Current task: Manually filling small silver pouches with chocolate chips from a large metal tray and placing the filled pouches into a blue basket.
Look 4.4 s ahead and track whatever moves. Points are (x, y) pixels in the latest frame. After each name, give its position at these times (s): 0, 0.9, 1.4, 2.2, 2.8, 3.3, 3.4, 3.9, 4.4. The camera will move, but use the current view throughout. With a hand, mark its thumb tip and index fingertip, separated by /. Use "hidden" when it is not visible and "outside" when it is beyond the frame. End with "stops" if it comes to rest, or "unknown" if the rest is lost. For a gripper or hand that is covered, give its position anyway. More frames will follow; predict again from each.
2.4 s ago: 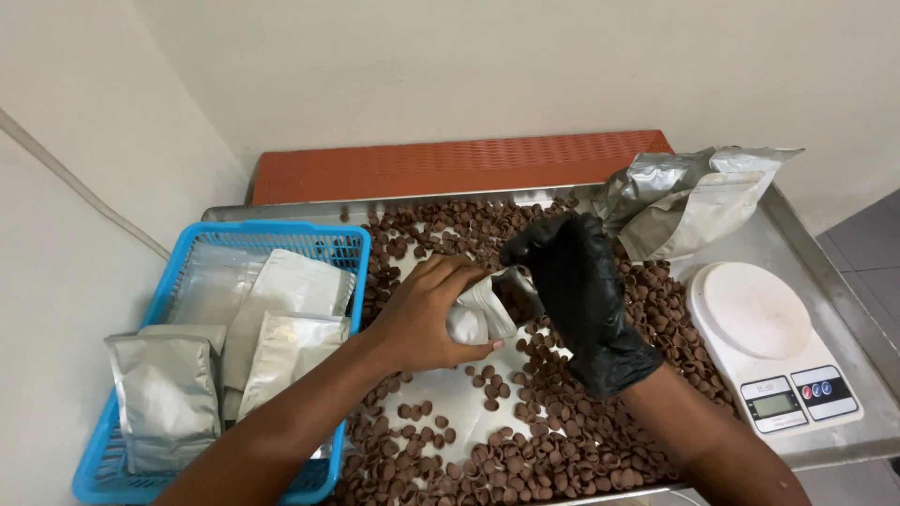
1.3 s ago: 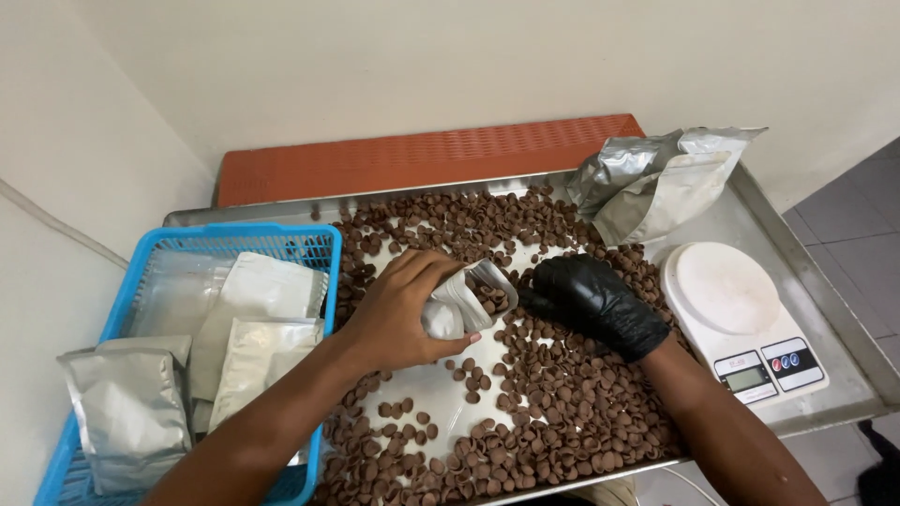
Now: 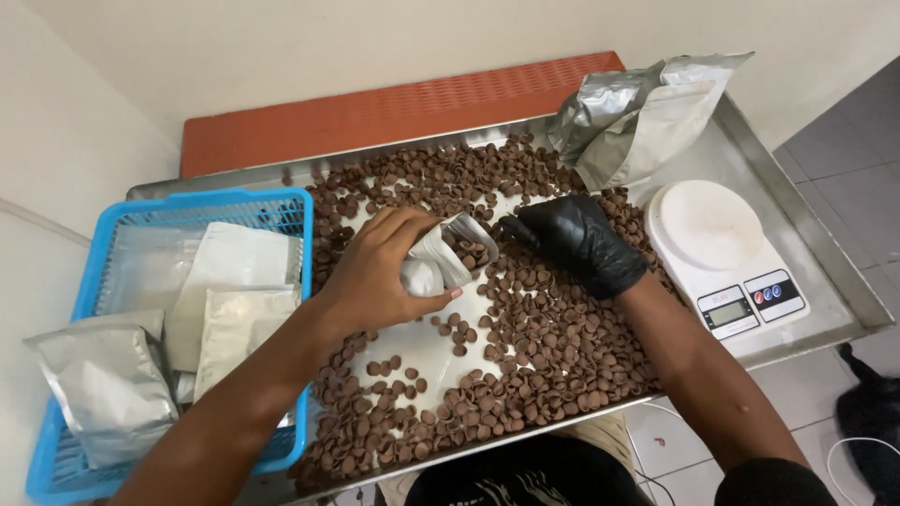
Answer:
handful of chocolate chips: hidden hidden hidden hidden hidden (513, 193) (493, 209) hidden hidden
right hand: (503, 227)/(519, 232) (526, 146)/(502, 153) (511, 257)/(501, 216) (507, 278)/(502, 244) (525, 250)/(502, 233) (520, 148)/(496, 150) (507, 157)/(478, 150) (536, 241)/(543, 211) (515, 260)/(514, 229)

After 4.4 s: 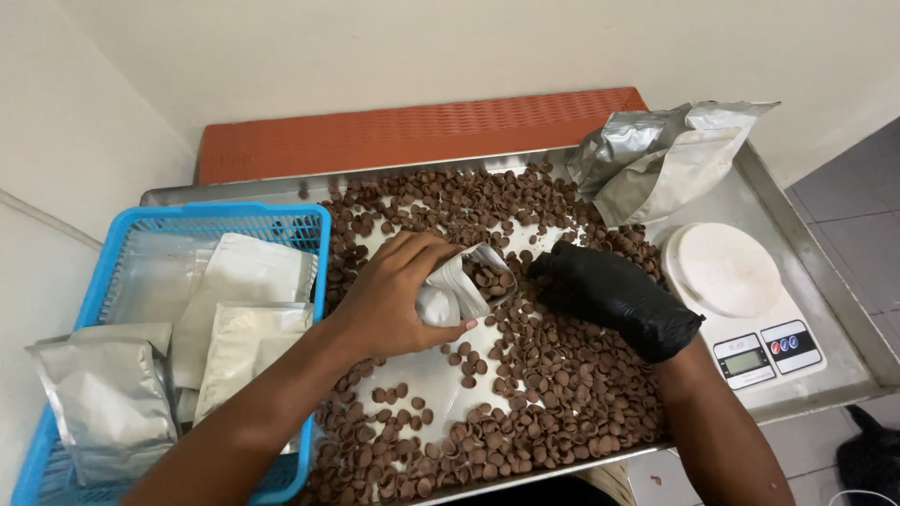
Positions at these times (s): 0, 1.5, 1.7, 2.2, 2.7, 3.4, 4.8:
left hand: (469, 327)/(460, 254) (467, 325)/(459, 254) (465, 324)/(459, 253) (466, 328)/(452, 224) (466, 321)/(453, 229) (474, 361)/(466, 251) (474, 357)/(467, 244)
right hand: (530, 293)/(530, 261) (526, 255)/(517, 235) (533, 284)/(519, 234) (510, 304)/(503, 267) (540, 296)/(506, 268) (592, 180)/(551, 183) (528, 307)/(526, 275)

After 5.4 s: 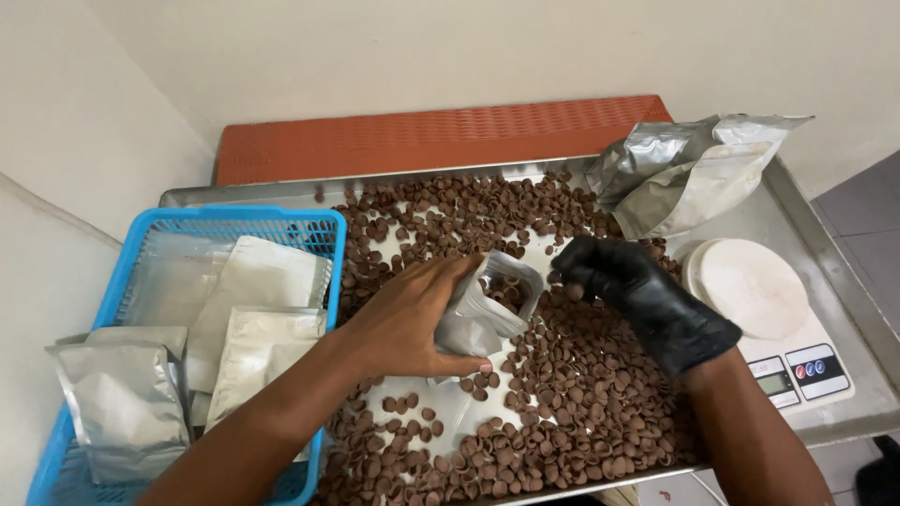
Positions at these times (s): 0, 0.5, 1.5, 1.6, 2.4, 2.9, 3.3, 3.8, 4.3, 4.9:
open silver foil pouch: (488, 305) (492, 306) (489, 307) (488, 308) (491, 308) (491, 308) (488, 307) (486, 305) (471, 287) (470, 283)
handful of chocolate chips: hidden hidden hidden hidden (568, 282) (581, 230) hidden hidden hidden hidden
left hand: (487, 371)/(484, 255) (491, 372)/(486, 257) (489, 367)/(485, 255) (489, 366)/(486, 256) (489, 365)/(489, 258) (491, 366)/(488, 255) (488, 364)/(487, 256) (488, 361)/(485, 250) (483, 348)/(484, 244) (485, 335)/(463, 223)
right hand: (573, 280)/(555, 270) (598, 204)/(557, 197) (540, 325)/(535, 286) (551, 310)/(539, 289) (571, 239)/(547, 247) (647, 187)/(593, 184) (586, 226)/(563, 213) (523, 341)/(511, 282) (530, 318)/(517, 302) (562, 250)/(550, 242)

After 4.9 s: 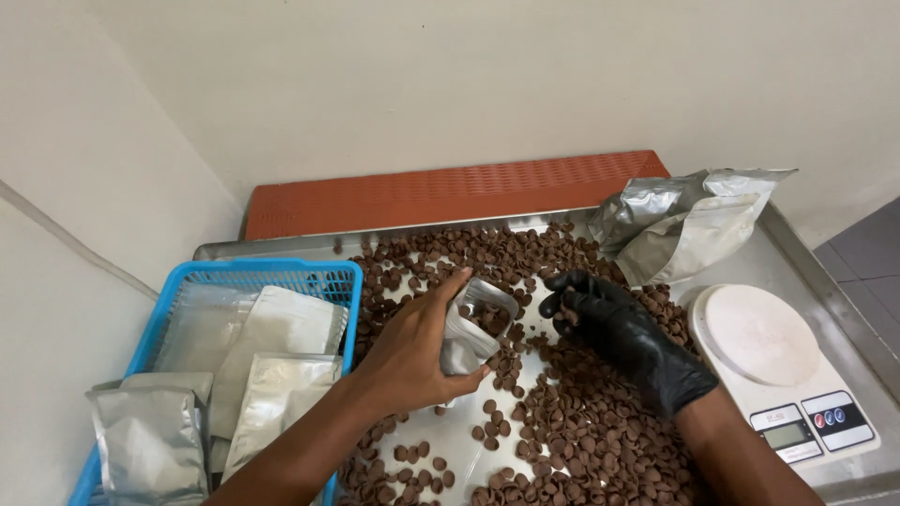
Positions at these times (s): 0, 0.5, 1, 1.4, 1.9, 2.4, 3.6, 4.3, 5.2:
open silver foil pouch: (475, 327) (480, 338) (484, 341) (485, 342) (477, 355) (483, 342) stops
handful of chocolate chips: hidden hidden (583, 292) (536, 269) hidden hidden hidden hidden hidden
left hand: (491, 378)/(468, 271) (486, 390)/(480, 281) (490, 389)/(485, 286) (491, 394)/(486, 287) (492, 391)/(493, 300) (492, 392)/(486, 286) stops
right hand: (563, 295)/(551, 287) (571, 283)/(557, 274) (587, 260)/(577, 259) (570, 241)/(532, 231) (502, 287)/(483, 277) (547, 297)/(533, 287) (556, 355)/(542, 339) (569, 256)/(540, 247) (559, 386)/(542, 333)

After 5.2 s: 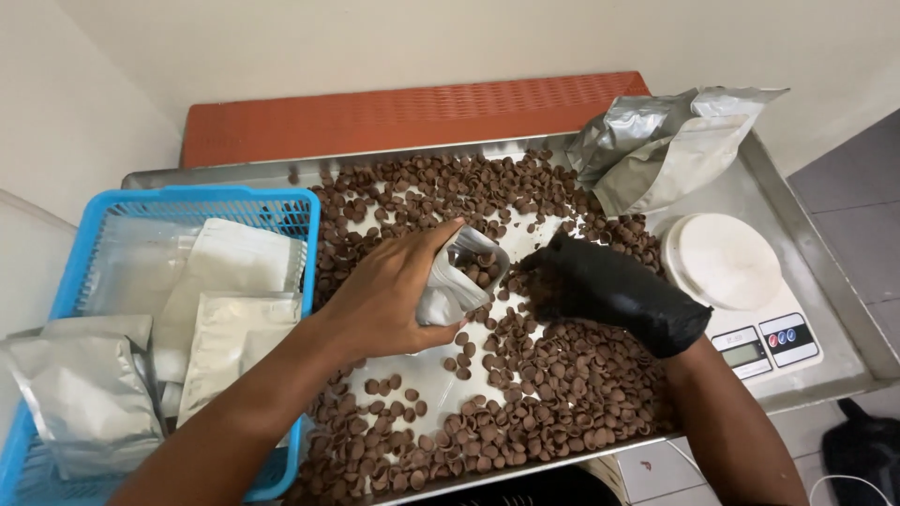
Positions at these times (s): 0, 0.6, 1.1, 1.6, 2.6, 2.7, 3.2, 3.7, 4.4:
right hand: (533, 318)/(517, 266) (535, 279)/(518, 264) (565, 169)/(539, 167) (526, 167)/(481, 170) (518, 301)/(504, 289) (520, 267)/(512, 283) (530, 260)/(518, 246) (571, 177)/(543, 177) (541, 195)/(516, 185)

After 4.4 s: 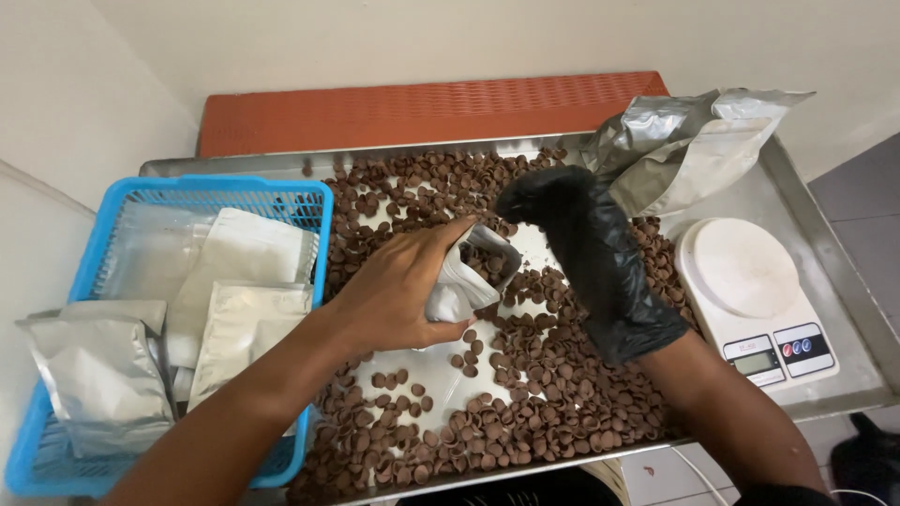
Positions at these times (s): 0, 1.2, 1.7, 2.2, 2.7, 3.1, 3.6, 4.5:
right hand: (558, 193)/(532, 183) (547, 264)/(529, 255) (590, 168)/(546, 179) (542, 147)/(515, 149) (527, 282)/(527, 252) (541, 300)/(533, 287) (560, 241)/(553, 232) (538, 225)/(528, 206)

